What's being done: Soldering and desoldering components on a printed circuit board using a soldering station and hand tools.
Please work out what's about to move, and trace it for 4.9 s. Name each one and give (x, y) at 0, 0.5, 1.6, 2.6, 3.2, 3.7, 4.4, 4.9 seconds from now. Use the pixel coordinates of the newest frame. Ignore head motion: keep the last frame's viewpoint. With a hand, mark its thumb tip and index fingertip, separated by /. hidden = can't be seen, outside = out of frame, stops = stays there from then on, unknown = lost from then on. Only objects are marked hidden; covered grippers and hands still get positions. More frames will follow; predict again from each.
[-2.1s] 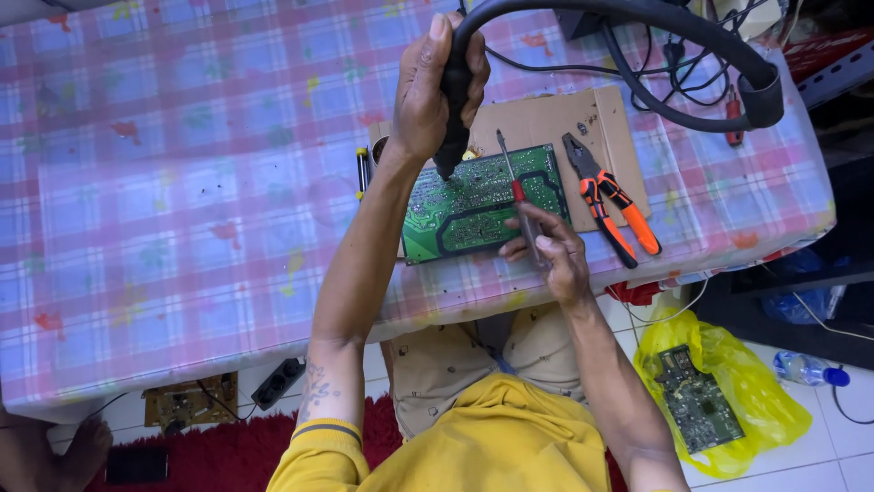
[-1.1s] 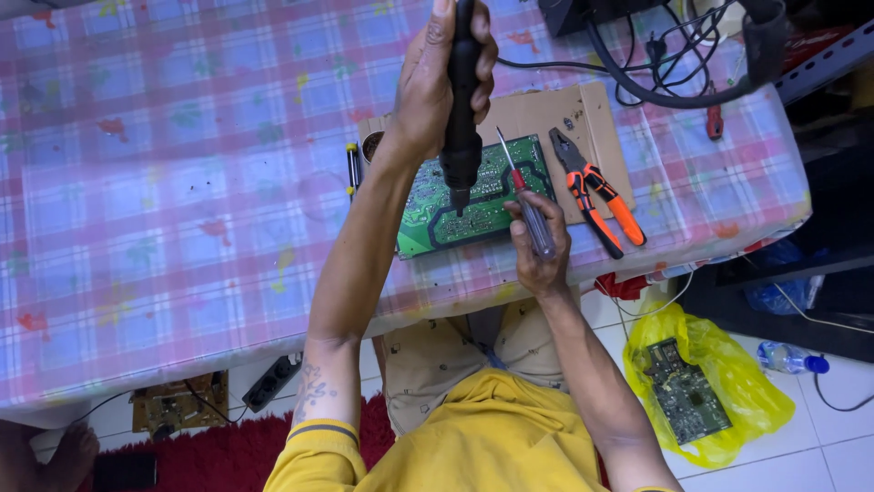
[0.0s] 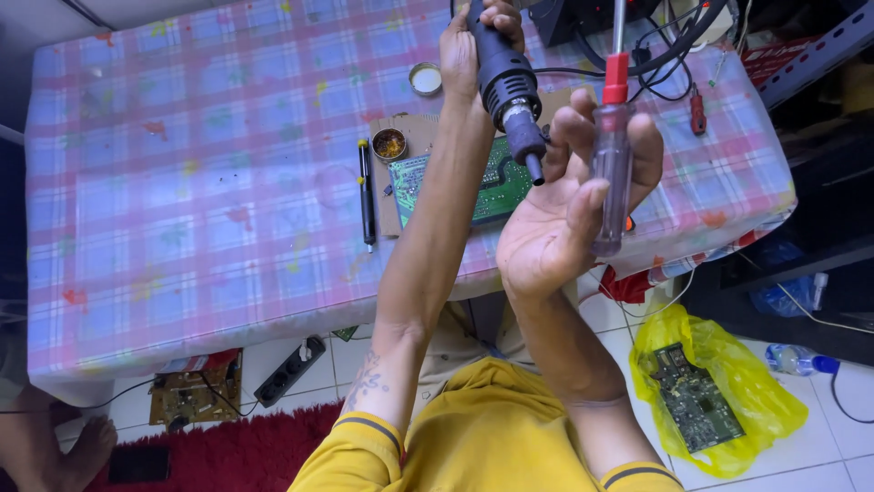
black hot air gun with hose: (503, 71) (504, 72) (508, 88) (498, 97) (497, 88) (482, 75) (460, 63) (465, 58)
screwdriver with clear and red handle: (615, 98) (592, 107) (586, 127) (584, 161) (547, 163) (558, 149) (522, 136) (496, 142)
left hand: (478, 4)/outside outside outside outside/(506, 20) outside/(506, 20) (476, 39)/(509, 42) (452, 42)/(486, 49) (455, 39)/(488, 50)
right hand: (595, 186)/(639, 128) (526, 196)/(580, 146) (536, 201)/(583, 160) (553, 211)/(587, 183) (550, 196)/(557, 172) (550, 181)/(568, 159) (519, 144)/(529, 129) (487, 149)/(493, 128)

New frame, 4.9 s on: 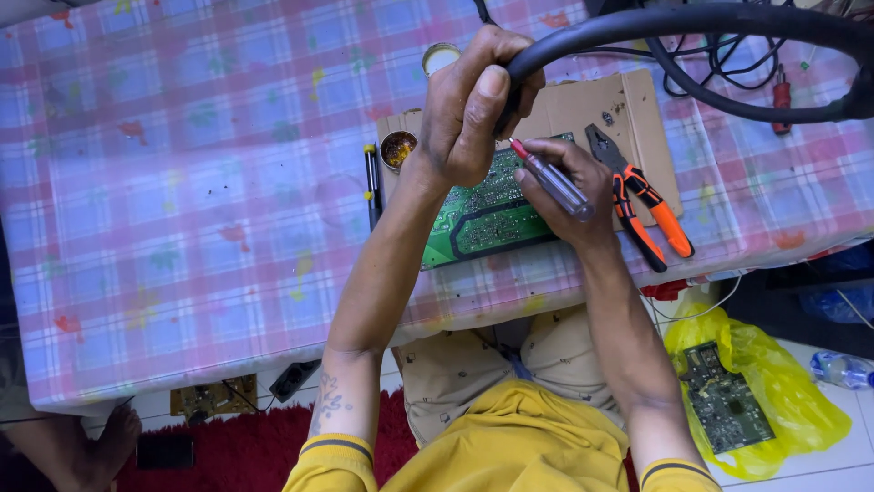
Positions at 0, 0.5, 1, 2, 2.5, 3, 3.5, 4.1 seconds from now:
black hot air gun with hose: (508, 96) (502, 97) (525, 113) (522, 105) (525, 106) stops
screwdriver with clear and red handle: (533, 164) (549, 166) (556, 178) (551, 194) (549, 187) (551, 184) (548, 182) (555, 184)
left hand: (497, 77)/(540, 77) (489, 75)/(533, 74) (511, 97)/(556, 92) (507, 90)/(556, 79) (511, 95)/(557, 84) (518, 102)/(566, 94) (514, 94)/(560, 88) (518, 96)/(566, 93)
right hand: (521, 173)/(529, 145) (536, 171)/(543, 154) (538, 177)/(536, 161) (530, 195)/(530, 180) (519, 182)/(529, 175) (522, 173)/(531, 167) (520, 173)/(524, 171) (530, 169)/(531, 171)

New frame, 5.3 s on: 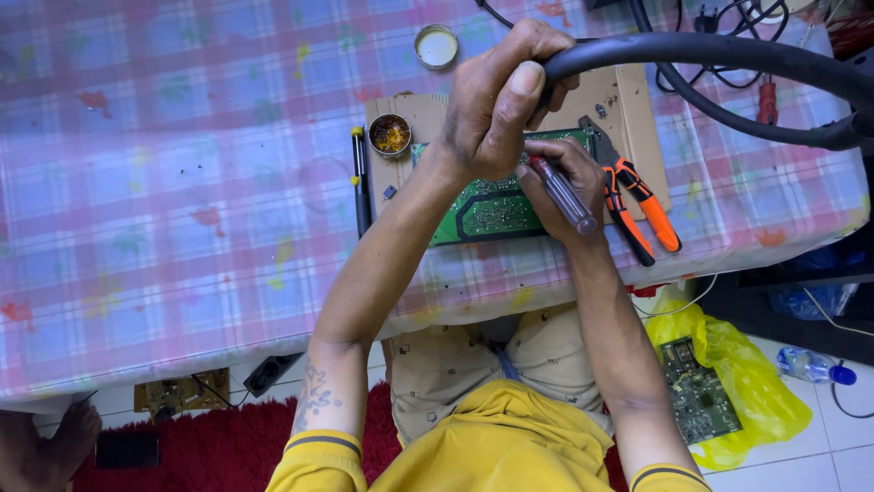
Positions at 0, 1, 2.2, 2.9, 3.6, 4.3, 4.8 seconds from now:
black hot air gun with hose: (544, 90) (542, 92) (548, 96) (550, 96) (549, 95) (547, 108) (550, 99)
screwdriver with clear and red handle: (545, 172) (554, 177) (556, 176) (555, 177) (546, 175) (575, 174) (572, 175)
left hand: (530, 76)/(580, 73) (530, 80)/(575, 78) (537, 81)/(585, 82) (540, 84)/(585, 86) (537, 81)/(580, 84) (530, 98)/(570, 79) (537, 89)/(581, 84)
right hand: (520, 166)/(526, 148) (526, 168)/(526, 163) (530, 171)/(527, 168) (528, 171)/(527, 169) (519, 168)/(518, 166) (557, 162)/(551, 166) (553, 160)/(548, 165)

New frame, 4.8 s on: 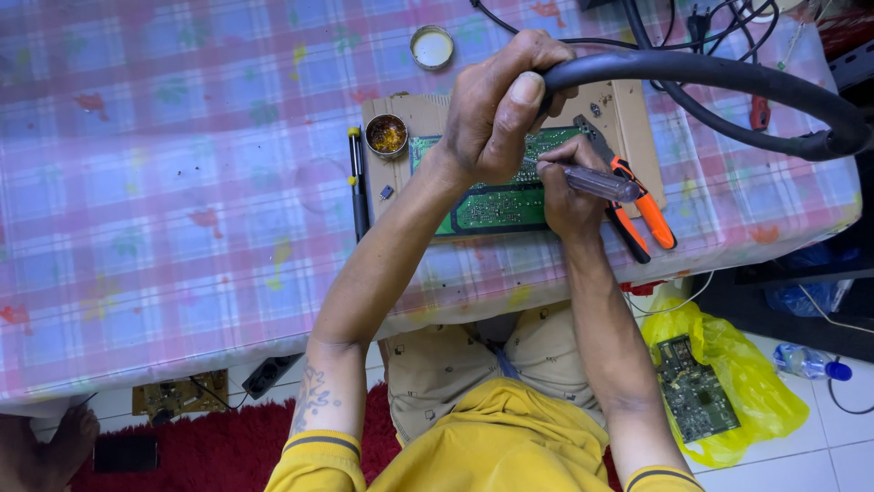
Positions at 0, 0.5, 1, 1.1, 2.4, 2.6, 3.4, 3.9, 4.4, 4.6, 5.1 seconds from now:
black hot air gun with hose: (544, 97) (528, 89) stops
screwdriver with clear and red handle: (568, 174) (552, 181) (536, 176) stops
left hand: (531, 87)/(575, 83) (513, 77)/(558, 68) stops
right hand: (549, 159)/(544, 164) (529, 168)/(527, 167) (509, 169)/(511, 170) (505, 168)/(513, 174) (510, 167)/(515, 171) (510, 168)/(516, 171) (508, 164)/(513, 167) (509, 165)/(514, 169) (513, 164)/(517, 167) (512, 165)/(517, 169) (505, 163)/(515, 170)

